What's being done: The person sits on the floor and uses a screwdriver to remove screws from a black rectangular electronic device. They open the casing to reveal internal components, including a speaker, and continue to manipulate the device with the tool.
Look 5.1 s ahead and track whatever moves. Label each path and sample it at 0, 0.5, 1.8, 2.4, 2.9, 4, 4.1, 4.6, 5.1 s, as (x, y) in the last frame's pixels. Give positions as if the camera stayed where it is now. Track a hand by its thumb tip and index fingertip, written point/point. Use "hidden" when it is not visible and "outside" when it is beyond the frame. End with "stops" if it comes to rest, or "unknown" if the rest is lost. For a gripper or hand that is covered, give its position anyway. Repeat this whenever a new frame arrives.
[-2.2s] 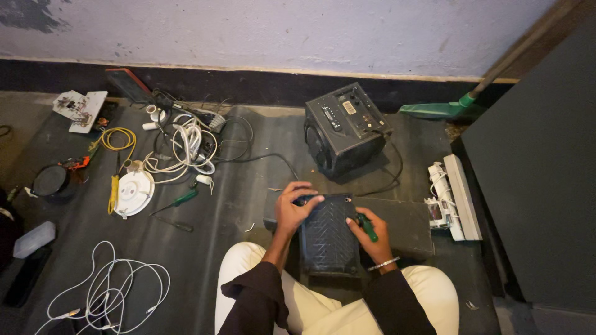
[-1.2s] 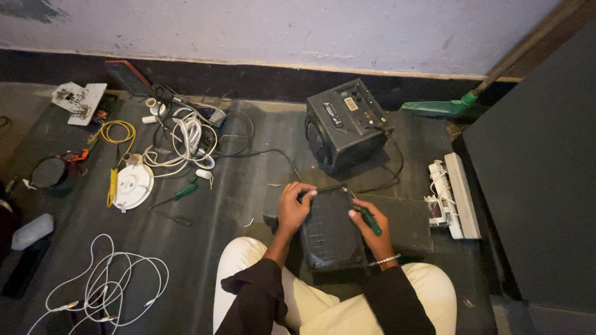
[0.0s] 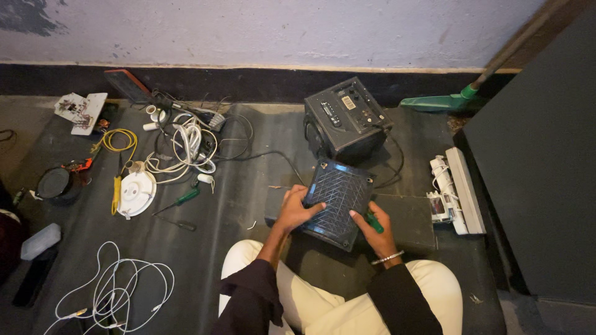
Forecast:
black speaker grille cover: (336, 204) (334, 203) (332, 216) (332, 216) (327, 199) (304, 168) stops
green-handled screwdriver: (372, 221) (372, 222) (364, 215) (360, 215) (385, 218) (365, 216) (365, 216) (373, 211) (373, 211)
long black speaker cabinet: (365, 223) (365, 223) (365, 223) (365, 223) (365, 223) (365, 223) (365, 223) (338, 220) (339, 225)
left hand: (323, 206)/(317, 196) (324, 203)/(316, 190) (321, 197)/(313, 205) (313, 187)/(307, 194) (308, 184)/(304, 180) (303, 183)/(294, 167) (308, 192)/(304, 179) (318, 204)/(320, 190) (303, 230)/(326, 187)
right hand: (352, 213)/(353, 205) (348, 217)/(352, 210) (352, 212)/(350, 210) (345, 214)/(344, 210) (375, 205)/(373, 198) (354, 209)/(352, 201) (355, 209)/(353, 201) (362, 208)/(359, 205) (361, 208)/(359, 204)

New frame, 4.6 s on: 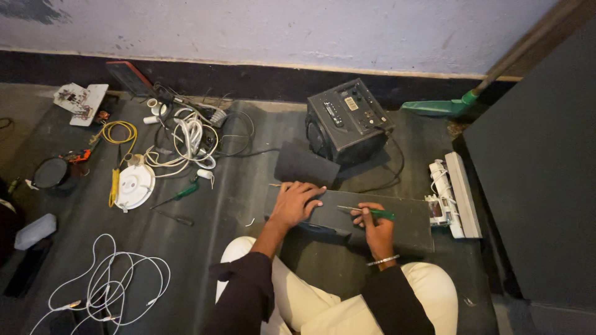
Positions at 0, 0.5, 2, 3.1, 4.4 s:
green-handled screwdriver: (374, 212) (375, 212) (356, 216) (352, 203) (353, 208)
long black speaker cabinet: (348, 220) (349, 222) (337, 226) (340, 220) (343, 227)
left hand: (320, 204)/(323, 189) (304, 229)/(328, 187) (301, 245)/(300, 193) (296, 240)/(300, 184) (294, 239)/(304, 182)
right hand: (364, 208)/(361, 206) (363, 209)/(361, 205) (349, 212)/(350, 200) (341, 204)/(348, 189) (343, 210)/(349, 197)

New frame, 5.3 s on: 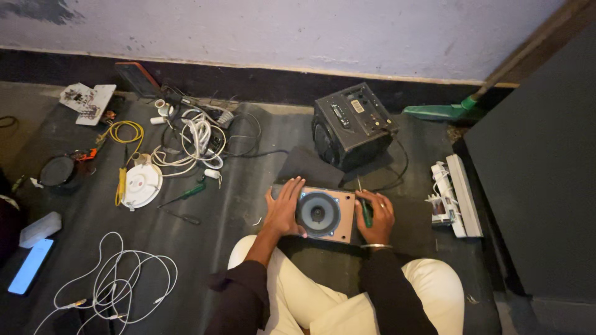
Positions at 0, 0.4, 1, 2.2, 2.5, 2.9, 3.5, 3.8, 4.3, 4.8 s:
green-handled screwdriver: (366, 209) (369, 211) (357, 219) (347, 220) (346, 220) (346, 219) (346, 218) (346, 219) (338, 221) (311, 200)
left hand: (304, 239)/(302, 180) (316, 205)/(297, 182) (313, 202)/(295, 183) (352, 240)/(356, 229) (353, 241)/(356, 230) (354, 239)/(356, 232) (359, 239)/(358, 230) (358, 237)/(357, 228) (346, 228)/(342, 217) (322, 216)/(321, 212)
right hand: (357, 202)/(360, 193) (356, 202)/(357, 198) (351, 214)/(347, 205) (340, 218)/(341, 209) (339, 217)/(342, 207) (339, 215)/(340, 201) (336, 213)/(339, 204) (335, 215)/(339, 204) (338, 216)/(337, 199) (334, 207)/(345, 188)

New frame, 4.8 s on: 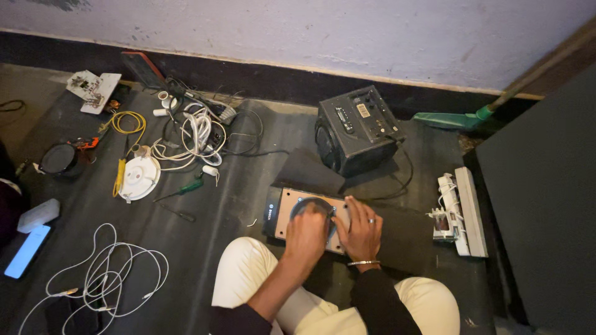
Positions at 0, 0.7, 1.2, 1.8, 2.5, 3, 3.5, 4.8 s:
green-handled screwdriver: (311, 208) (332, 210) (331, 214) (329, 217) hidden hidden hidden hidden
left hand: (321, 225)/(320, 221) (325, 221)/(322, 218) (336, 222)/(339, 214) (331, 208)/(321, 200) (342, 209)/(339, 208) (345, 205)/(334, 203) (337, 208)/(331, 197) (339, 207)/(335, 196)
right hand: (335, 217)/(348, 198) (339, 217)/(349, 199) (340, 222)/(348, 201) (325, 228)/(351, 198) (326, 236)/(346, 200) (329, 230)/(347, 201) (322, 234)/(329, 220) (320, 235)/(319, 226)

